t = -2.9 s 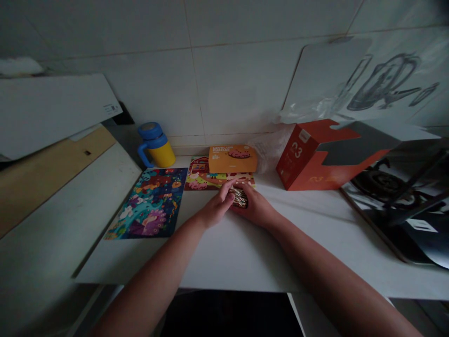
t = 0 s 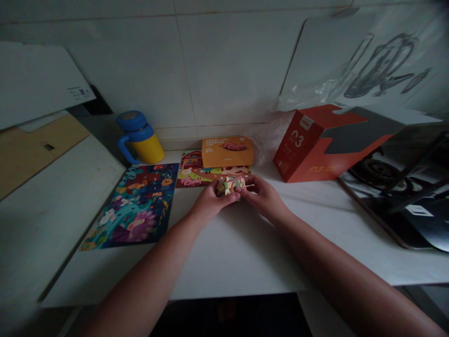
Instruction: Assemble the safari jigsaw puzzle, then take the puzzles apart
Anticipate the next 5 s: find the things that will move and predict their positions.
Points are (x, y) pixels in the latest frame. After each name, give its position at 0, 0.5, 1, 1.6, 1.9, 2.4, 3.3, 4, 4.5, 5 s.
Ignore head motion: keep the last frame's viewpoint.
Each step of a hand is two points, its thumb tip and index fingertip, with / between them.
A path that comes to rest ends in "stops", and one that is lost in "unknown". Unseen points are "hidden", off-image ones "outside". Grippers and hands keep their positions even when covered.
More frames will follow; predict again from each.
stack of colorful jigsaw pieces: (229, 187) (226, 187) (229, 191) (224, 183) (213, 179) (216, 181) (221, 185) (234, 201) (234, 199) (232, 194)
tree trunk corner jigsaw piece: hidden hidden (238, 185) (241, 178) (244, 191) (243, 207) (276, 203) stops
green treetop jigsaw piece: hidden hidden hidden (225, 177) (213, 171) (216, 173) (222, 178) (243, 195) (258, 181) (278, 186)
left hand: (239, 195)/(233, 182) (236, 195)/(226, 179) (234, 186)/(231, 181) (224, 178)/(223, 177) (213, 172)/(212, 173) (216, 174)/(215, 175) (222, 178)/(222, 178) (244, 200)/(237, 192) (240, 196)/(233, 188) (236, 190)/(230, 186)
right hand: (237, 189)/(241, 186) (238, 190)/(243, 191) (241, 185)/(245, 188) (249, 180)/(249, 175) (245, 193)/(247, 187) (244, 217)/(254, 218) (267, 196)/(265, 189) (242, 197)/(249, 193) (261, 175)/(265, 176) (279, 187)/(280, 185)

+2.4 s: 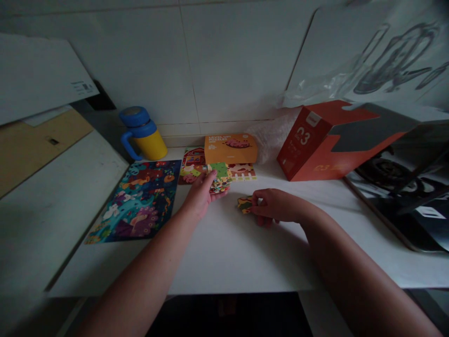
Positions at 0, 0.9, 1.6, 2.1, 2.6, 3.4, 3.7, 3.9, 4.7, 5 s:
stack of colorful jigsaw pieces: (218, 178) (223, 182) (237, 198) (236, 196) (234, 192) (235, 191) (235, 191) (235, 191) (233, 190) (229, 188)
tree trunk corner jigsaw piece: (246, 205) (279, 202) (279, 202) (279, 202) (279, 202) (279, 202) (279, 202) (279, 202) (256, 220) (254, 221)
green treetop jigsaw piece: (219, 170) (225, 175) (245, 193) (261, 179) (282, 184) (279, 186) (278, 185) (277, 185) (254, 202) (250, 201)
blue and yellow jigsaw piece: hidden hidden hidden (241, 193) (239, 187) (239, 188) (240, 188) (239, 188) (237, 186) (232, 182)
left hand: (219, 171)/(218, 172) (224, 175)/(224, 175) (247, 198)/(239, 190) (242, 193)/(235, 185) (238, 187)/(233, 184) (240, 188)/(233, 185) (239, 188)/(233, 185) (239, 188)/(233, 185) (238, 186)/(231, 183) (232, 181)/(227, 178)
right hand: (246, 215)/(257, 216) (270, 194)/(268, 187) (245, 195)/(252, 191) (264, 173)/(268, 173) (282, 185)/(283, 183) (285, 187)/(283, 183) (283, 187)/(281, 181) (282, 185)/(279, 181) (259, 203)/(257, 196) (256, 200)/(254, 196)

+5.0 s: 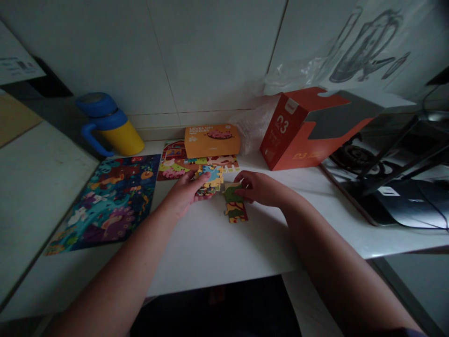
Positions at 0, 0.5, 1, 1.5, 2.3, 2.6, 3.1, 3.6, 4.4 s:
tree trunk corner jigsaw piece: (236, 213) (236, 209) (237, 209) (237, 209) (237, 210) (240, 216) (238, 214) (246, 209) (247, 206)
green treetop jigsaw piece: (233, 194) (233, 191) (233, 192) (233, 192) (233, 194) (235, 198) (236, 200) (243, 194) hidden
blue and yellow jigsaw piece: (213, 175) (213, 175) (213, 175) (214, 175) (214, 175) (213, 175) (212, 175) (213, 175) (222, 183)
left hand: (212, 174)/(209, 171) (212, 174)/(209, 171) (213, 174)/(210, 172) (213, 175)/(209, 173) (213, 174)/(210, 172) (213, 174)/(209, 172) (212, 174)/(209, 172) (213, 174)/(209, 172) (221, 182)/(214, 177)
right hand: (238, 192)/(237, 188) (240, 188)/(237, 185) (238, 188)/(234, 184) (238, 188)/(234, 184) (235, 197)/(231, 184) (237, 203)/(234, 190) (238, 226)/(223, 192) (250, 218)/(234, 190) (227, 180)/(234, 180)

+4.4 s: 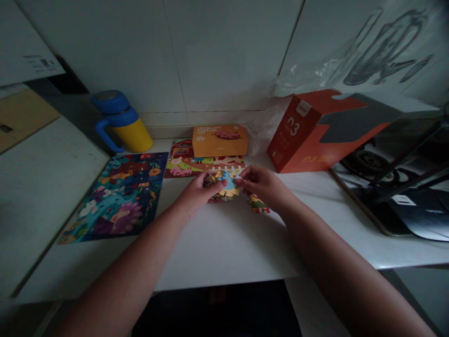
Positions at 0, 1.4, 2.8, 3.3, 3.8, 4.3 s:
stack of colorful jigsaw pieces: (222, 186) (208, 175) (210, 175) (210, 173) (216, 179) (219, 178)
blue and yellow jigsaw piece: (230, 183) (234, 188) (217, 200) (203, 208) stops
yellow jigsaw piece with green patch: hidden (212, 167) (214, 168) (214, 168) (224, 176) (235, 164)
left hand: (229, 182)/(221, 177) (211, 167)/(209, 167) (213, 168)/(211, 167) (213, 168)/(209, 166) (227, 184)/(217, 172) (225, 183)/(214, 169)
right hand: (235, 181)/(242, 181) (237, 187)/(247, 190) (228, 211)/(225, 201) (235, 183)/(234, 180) (230, 181)/(236, 176) (244, 165)/(246, 168)

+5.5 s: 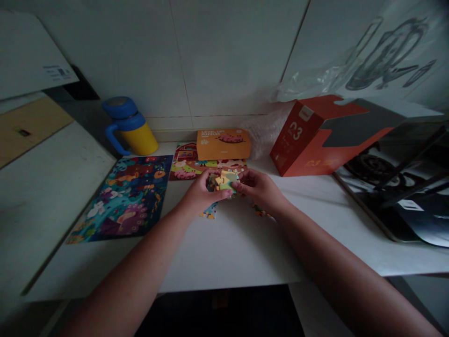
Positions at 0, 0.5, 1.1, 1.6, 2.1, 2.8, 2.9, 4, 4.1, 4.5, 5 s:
stack of colorful jigsaw pieces: (221, 183) (222, 183) (222, 187) (217, 184) (221, 185) (215, 179) (210, 174) (175, 171) (168, 171) (163, 169) (150, 173)
light green and yellow jigsaw piece: (228, 180) (229, 181) (248, 165) (246, 171) hidden hidden hidden hidden hidden hidden hidden
orange jigsaw piece with gray and teal patch: hidden hidden (233, 192) (227, 184) (232, 181) (242, 171) (245, 170) (225, 171) stops
left hand: (232, 192)/(221, 175) (231, 197)/(222, 175) (229, 185)/(219, 176) (220, 177)/(214, 171) (229, 181)/(218, 174) (223, 181)/(213, 171) (217, 176)/(207, 167) (183, 169)/(171, 163) (180, 169)/(167, 163) (171, 165)/(158, 161) (156, 163)/(143, 164)
right hand: (233, 183)/(237, 182) (236, 179)/(241, 182) (258, 162)/(266, 166) (250, 170)/(257, 168) (231, 187)/(238, 182) (243, 170)/(247, 174) (245, 169)/(249, 172) (222, 171)/(222, 173) (222, 172)/(222, 174) stops

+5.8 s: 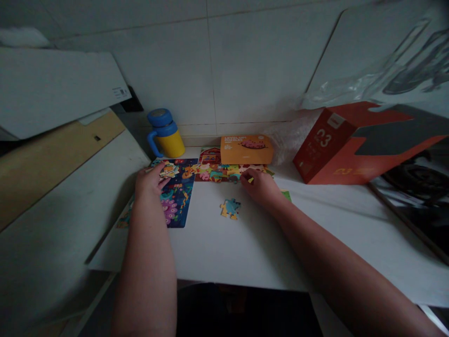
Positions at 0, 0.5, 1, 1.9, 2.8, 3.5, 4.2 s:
stack of colorful jigsaw pieces: (164, 171) (225, 176) (227, 174) (226, 173) (226, 173) (227, 173) (229, 177)
orange jigsaw piece with gray and teal patch: (249, 178) (241, 181) (249, 168) (289, 161) (306, 184) (308, 196) (308, 196)
cream and teal jigsaw piece: hidden hidden hidden (230, 167) (230, 167) (233, 168) (243, 162)
left hand: (167, 163)/(162, 163) (236, 172)/(224, 165) (237, 174)/(229, 167) (233, 172)/(221, 166) (231, 171)/(221, 165) (234, 172)/(223, 165) (240, 178)/(230, 169)
right hand: (243, 179)/(242, 181) (228, 187)/(233, 175) (239, 169)/(237, 174) (287, 162)/(289, 160) (305, 188)/(309, 194) (242, 177)/(247, 172) (245, 169)/(246, 176)

